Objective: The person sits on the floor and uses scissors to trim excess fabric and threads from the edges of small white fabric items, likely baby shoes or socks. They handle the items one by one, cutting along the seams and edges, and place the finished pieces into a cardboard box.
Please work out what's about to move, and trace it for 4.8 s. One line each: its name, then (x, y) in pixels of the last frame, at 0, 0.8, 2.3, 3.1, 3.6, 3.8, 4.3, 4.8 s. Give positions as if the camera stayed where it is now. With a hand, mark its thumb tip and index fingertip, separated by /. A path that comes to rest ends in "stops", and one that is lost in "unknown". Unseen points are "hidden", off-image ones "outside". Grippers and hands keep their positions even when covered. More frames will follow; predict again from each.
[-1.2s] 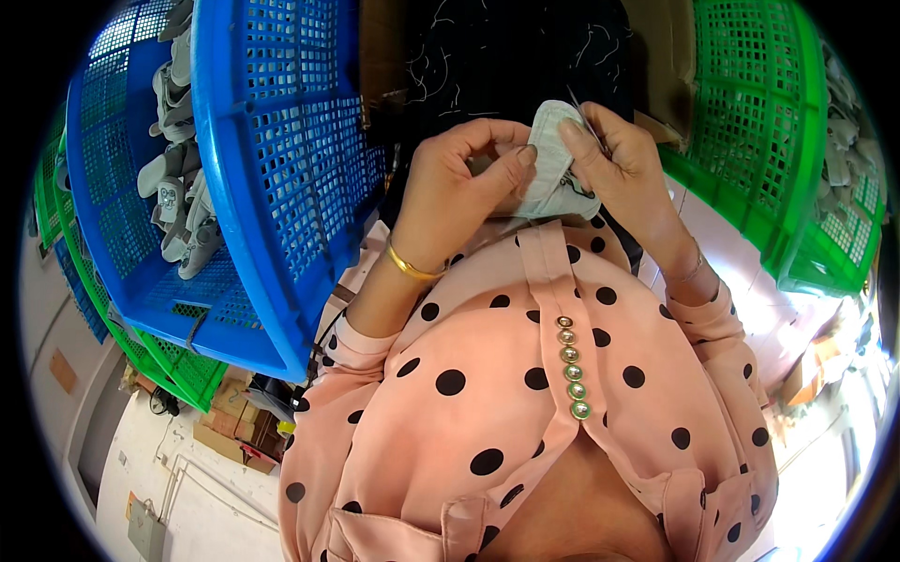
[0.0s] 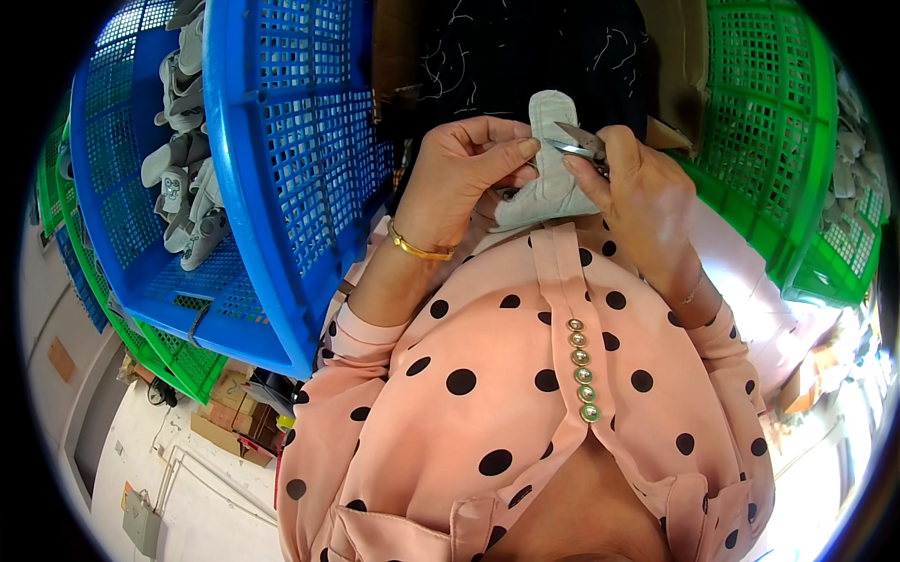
small white fabric baby shoe: (548, 174) (546, 175) (549, 181) (552, 183) (559, 179) (559, 175) (562, 169) (568, 167)
small metal thread scissors: (581, 143) (586, 147) (573, 151) (571, 152) (596, 107) (595, 116) (601, 120) (601, 125)
left hand: (527, 142)/(531, 136) (523, 146)/(529, 139) (525, 152)/(534, 150) (526, 156)/(538, 149) (537, 151)/(543, 145) (548, 148)/(547, 139) (535, 162)/(520, 121) (547, 147)/(534, 127)
right hand: (566, 162)/(608, 157) (573, 164)/(619, 153) (563, 166)/(605, 164) (568, 167)/(609, 160) (587, 128)/(597, 140) (565, 129)/(575, 138) (574, 123)/(564, 141) (575, 124)/(562, 147)

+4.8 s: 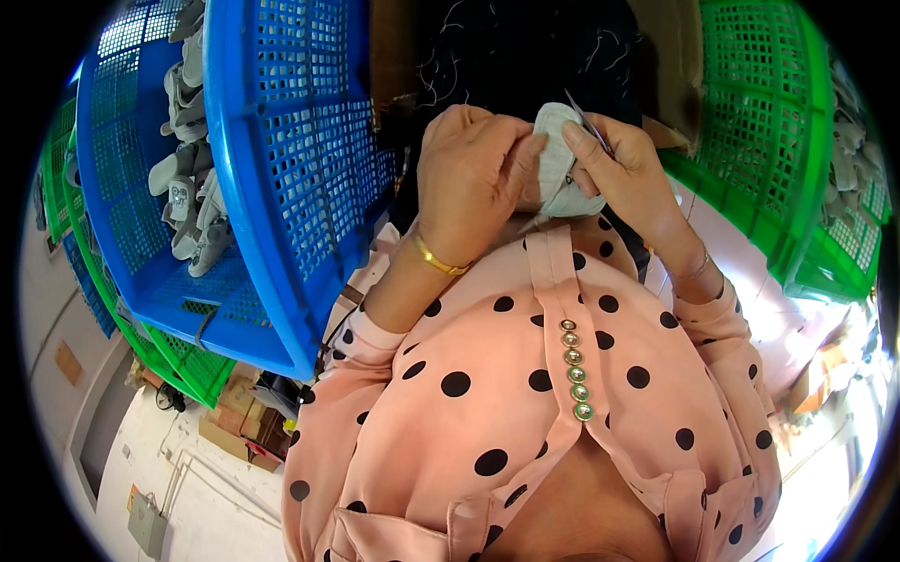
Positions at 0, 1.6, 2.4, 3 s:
small white fabric baby shoe: (558, 169) (541, 176) stops
small metal thread scissors: (589, 125) (644, 76) (572, 145) (574, 148)
left hand: (537, 149)/(523, 130) (514, 134)/(516, 155) stops
right hand: (562, 125)/(553, 149) (624, 106)/(621, 138) (562, 161)/(614, 160) (568, 161)/(613, 162)

